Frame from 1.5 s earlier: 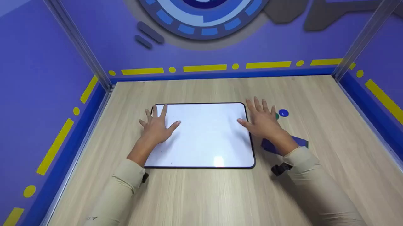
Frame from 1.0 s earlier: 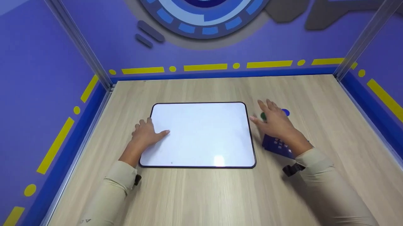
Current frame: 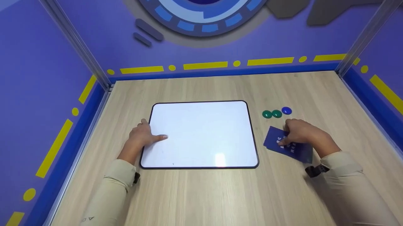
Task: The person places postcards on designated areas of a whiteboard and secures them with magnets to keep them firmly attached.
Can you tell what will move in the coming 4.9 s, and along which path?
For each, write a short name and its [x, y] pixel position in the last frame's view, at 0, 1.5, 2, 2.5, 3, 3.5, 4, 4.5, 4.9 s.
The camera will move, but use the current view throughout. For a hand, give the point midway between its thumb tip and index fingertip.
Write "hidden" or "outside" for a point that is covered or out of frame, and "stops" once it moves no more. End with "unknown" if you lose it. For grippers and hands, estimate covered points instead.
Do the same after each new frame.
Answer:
dark blue postcard: [288, 144] [284, 137] [286, 136] [269, 130] [247, 134] [237, 132] [232, 129] stops
right hand: [282, 139] [283, 133] [287, 126] [276, 126] [257, 130] [247, 131] [242, 130] stops

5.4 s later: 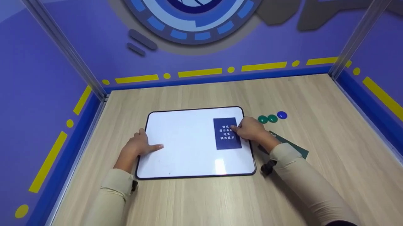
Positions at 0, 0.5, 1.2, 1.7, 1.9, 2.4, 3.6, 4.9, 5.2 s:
right hand: [237, 134] [240, 132] [277, 117] [288, 119] [286, 120] [284, 118] [287, 117] stops

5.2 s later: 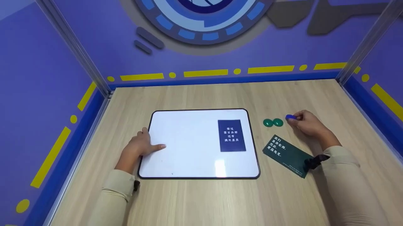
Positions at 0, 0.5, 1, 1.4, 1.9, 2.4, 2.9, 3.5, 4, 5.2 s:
round blue magnet: [290, 117] [284, 113] [253, 122] [242, 125] [236, 123] [230, 123] stops
right hand: [293, 120] [286, 116] [256, 124] [245, 127] [239, 124] [234, 125] stops

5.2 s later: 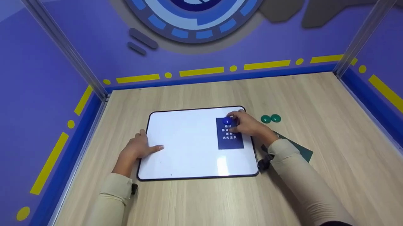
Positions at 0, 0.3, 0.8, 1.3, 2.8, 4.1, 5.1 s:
dark green postcard with bold text: [294, 147] [294, 147] [294, 147] [294, 147] [294, 147] [285, 151] [281, 141]
right hand: [230, 125] [231, 125] [231, 126] [231, 124] [236, 122] [280, 146] [278, 142]

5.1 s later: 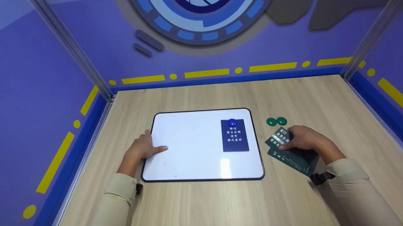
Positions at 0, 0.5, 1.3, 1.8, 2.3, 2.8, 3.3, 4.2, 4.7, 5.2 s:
dark green postcard with bold text: [290, 147] [291, 146] [292, 148] [294, 147] [276, 141] [248, 136] [222, 137] [208, 136] stops
right hand: [283, 146] [283, 142] [285, 140] [288, 139] [276, 133] [248, 129] [224, 132] [216, 135] [214, 135] [213, 134]

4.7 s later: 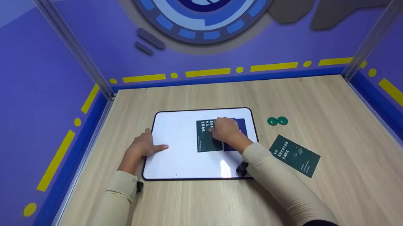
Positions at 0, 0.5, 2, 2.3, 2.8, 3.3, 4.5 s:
right hand: [215, 134] [214, 134] [288, 124] stops

